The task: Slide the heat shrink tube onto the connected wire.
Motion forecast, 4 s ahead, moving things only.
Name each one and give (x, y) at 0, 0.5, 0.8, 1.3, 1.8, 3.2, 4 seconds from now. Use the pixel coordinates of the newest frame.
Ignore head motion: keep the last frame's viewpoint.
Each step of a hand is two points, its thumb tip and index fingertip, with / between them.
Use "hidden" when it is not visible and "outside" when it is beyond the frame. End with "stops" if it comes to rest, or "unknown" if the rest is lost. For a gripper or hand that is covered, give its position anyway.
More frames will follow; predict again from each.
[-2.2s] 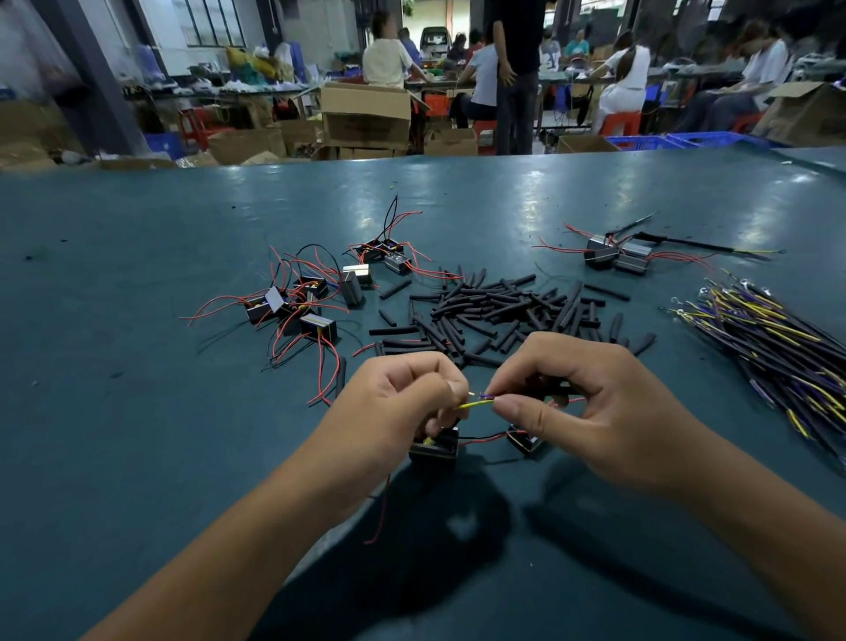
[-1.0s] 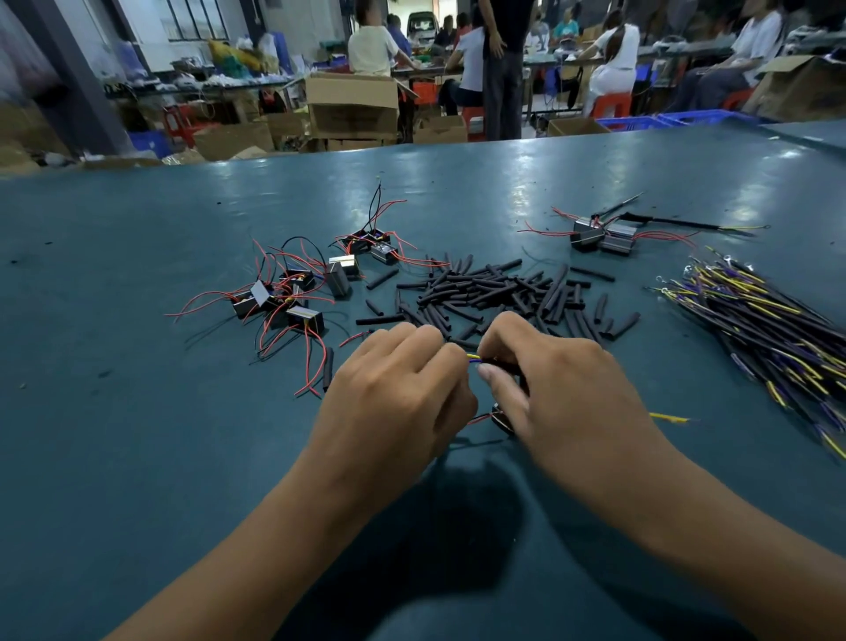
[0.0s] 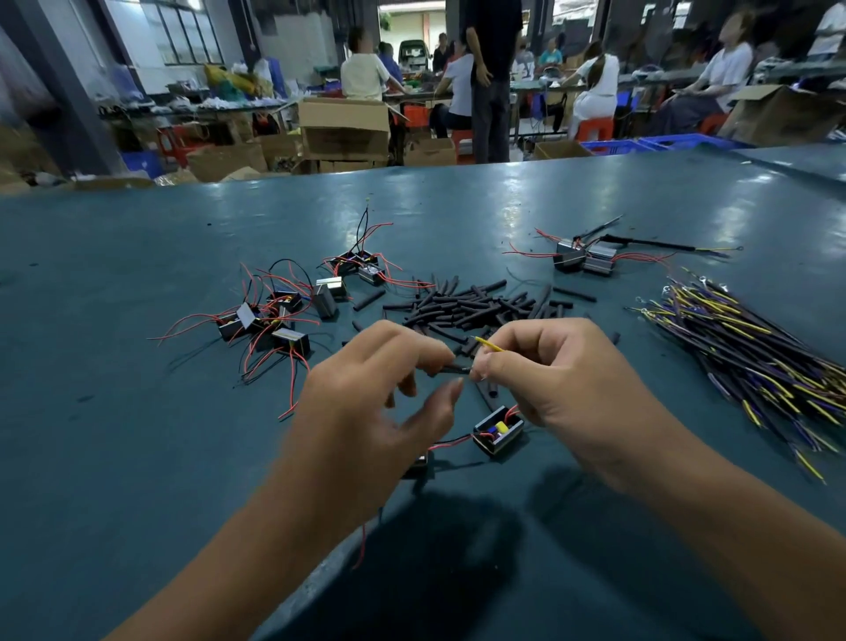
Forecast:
black cable with yellow and purple wires: (494, 348) (495, 358) (495, 361) (507, 379) (519, 378) (498, 370) (502, 373)
left hand: (448, 379)/(448, 363) (456, 370)/(450, 374) (457, 375)/(450, 381) (458, 397)/(458, 410) (459, 397)/(458, 392) (458, 401)/(454, 410) (460, 405)/(463, 393)
right hand: (476, 362)/(479, 384) (472, 371)/(474, 395) (472, 379)/(475, 399) (470, 389)/(479, 404) (479, 391)/(483, 407) (481, 397)/(489, 420) (482, 399)/(494, 417)

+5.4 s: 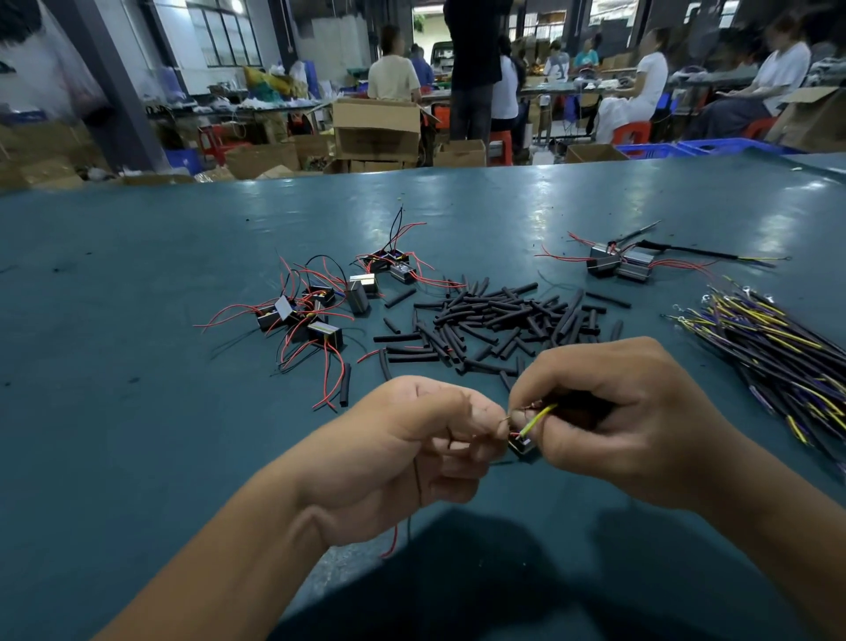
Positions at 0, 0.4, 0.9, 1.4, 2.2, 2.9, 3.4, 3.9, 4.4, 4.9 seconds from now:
black cable with yellow and purple wires: (555, 407) (561, 372) (529, 361) (507, 359) (500, 384) (503, 391) (495, 409) (512, 379) (499, 399) (507, 416)
left hand: (505, 436)/(504, 444) (509, 393)/(501, 371) (488, 363)/(491, 383) (494, 369)/(495, 365) (502, 391)/(492, 392) (485, 395)/(489, 405) (465, 413)/(462, 410) (449, 378)/(447, 371) (490, 401)/(475, 413) (469, 400)/(460, 411)
right hand: (520, 419)/(517, 430) (519, 388)/(527, 398) (523, 380)/(526, 380) (518, 375)/(505, 377) (505, 394)/(500, 398) (509, 397)/(503, 400) (500, 409)/(503, 414) (518, 389)/(519, 397) (508, 400)/(501, 403) (514, 398)/(518, 415)

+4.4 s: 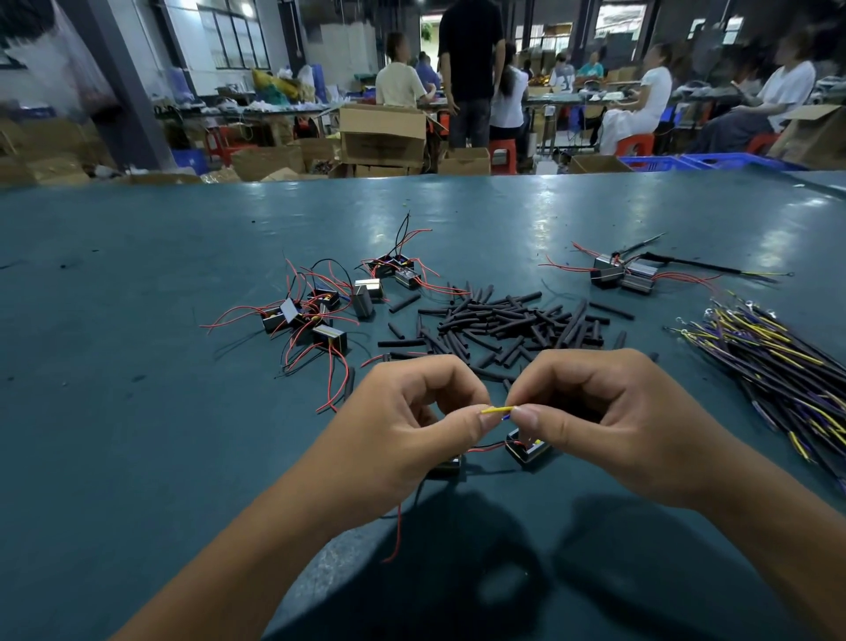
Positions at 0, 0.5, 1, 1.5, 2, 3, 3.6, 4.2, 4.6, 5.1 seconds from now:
black cable with yellow and purple wires: (508, 410) (515, 427) (512, 430) (528, 405) (529, 399) (536, 404) (525, 404) (522, 395) (511, 381) (503, 379)
left hand: (500, 412)/(483, 424) (477, 410)/(468, 420) (503, 411)/(499, 415) (493, 417)/(484, 415) (473, 411)/(476, 409) (412, 371)/(412, 366) (485, 400)/(470, 404) (477, 397)/(471, 404) (471, 390)/(469, 398) (459, 357)/(473, 388)
right hand: (517, 412)/(509, 414) (524, 409)/(526, 427) (517, 419)/(522, 428) (511, 405)/(517, 408) (509, 396)/(518, 400) (517, 401)/(523, 408) (505, 407)/(512, 409) (501, 402)/(522, 402) (512, 390)/(519, 396) (513, 390)/(511, 395)

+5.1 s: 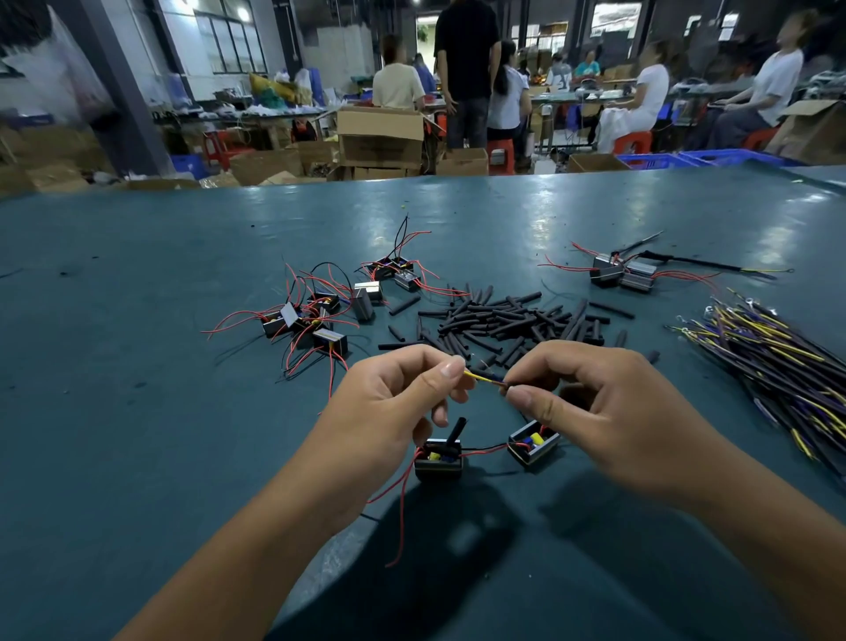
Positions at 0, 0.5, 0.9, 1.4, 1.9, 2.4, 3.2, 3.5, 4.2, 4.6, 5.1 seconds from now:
black cable with yellow and purple wires: (502, 382) (508, 390) (513, 388) (516, 394) (519, 399) (510, 410) (551, 419) (551, 424) (539, 435) (547, 415) (562, 411)
small black module with red wires: (439, 459) (439, 459) (439, 459) (439, 459) (439, 459) (436, 467) (467, 478) (465, 480) (471, 493) (474, 487) (484, 516)
small black module with red wires: (533, 443) (533, 443) (533, 443) (533, 443) (533, 443) (533, 443) (542, 453) (542, 453) (541, 454) (541, 455) (549, 458)
black heat shrink tube: (456, 431) (456, 431) (456, 431) (456, 431) (456, 431) (458, 433) (493, 440) (495, 444) hidden hidden (510, 467)
left hand: (459, 361)/(473, 391) (480, 385)/(497, 413) (453, 357)/(462, 362) (477, 389)/(477, 398) (421, 381)/(434, 381) (451, 452)/(444, 442) (488, 458)/(477, 457) (491, 466)/(483, 462) (498, 466)/(490, 460) (499, 462)/(503, 445) (505, 493)/(487, 464)
right hand: (513, 392)/(511, 398) (519, 405)/(482, 381) (505, 404)/(501, 388) (504, 405)/(504, 392) (508, 410)/(509, 375) (501, 425)/(505, 386) (515, 419)/(513, 430) (503, 436)/(511, 434) (491, 443)/(508, 453) (539, 422)/(518, 415) (535, 413)/(542, 413)

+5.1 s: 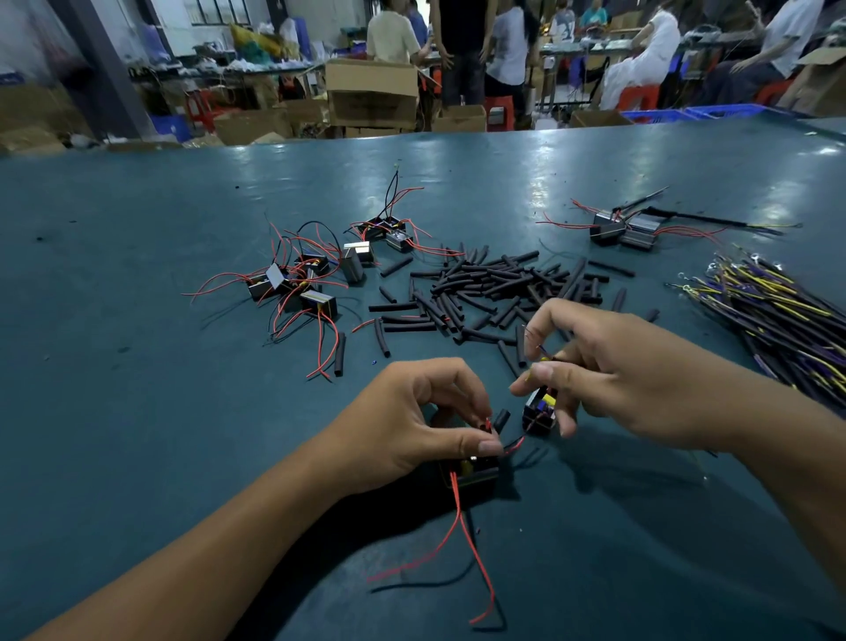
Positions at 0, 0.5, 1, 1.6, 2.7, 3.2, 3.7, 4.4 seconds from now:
black cable with yellow and purple wires: (555, 362) (532, 360) (520, 366) (605, 466) hidden hidden hidden hidden
small black module with red wires: (471, 465) (464, 477) (448, 474) (449, 461) (448, 470) stops
black heat shrink tube: (501, 420) (495, 437) (489, 454) hidden hidden hidden hidden (453, 422)
left hand: (495, 447)/(478, 418) (511, 492)/(512, 473) (483, 457)/(487, 447) (482, 436)/(486, 436) (489, 440)/(489, 437) (488, 441)/(478, 443) (482, 440)/(471, 433) (481, 445)/(470, 426)
right hand: (527, 365)/(535, 365) (525, 350)/(527, 333) (517, 366)/(503, 365) (502, 401)/(502, 404) (483, 418)/(483, 424) (481, 417)/(479, 427) (482, 417)/(480, 425) (474, 419)/(477, 426)

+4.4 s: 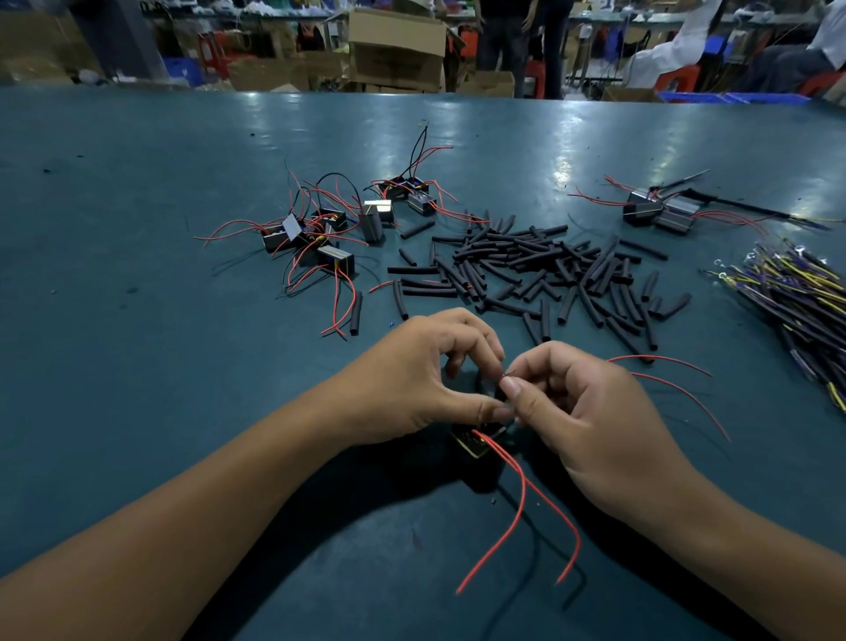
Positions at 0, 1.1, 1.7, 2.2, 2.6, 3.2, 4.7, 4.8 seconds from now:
left hand: (508, 411)/(498, 391) (494, 371)/(467, 398) (496, 386)/(497, 374) (501, 392)/(487, 398) (478, 384)/(486, 371) (498, 388)/(487, 385) (502, 385)/(491, 396) (501, 380)/(486, 395)
right hand: (502, 385)/(507, 392) (500, 399)/(503, 409) (503, 396)/(507, 401) stops

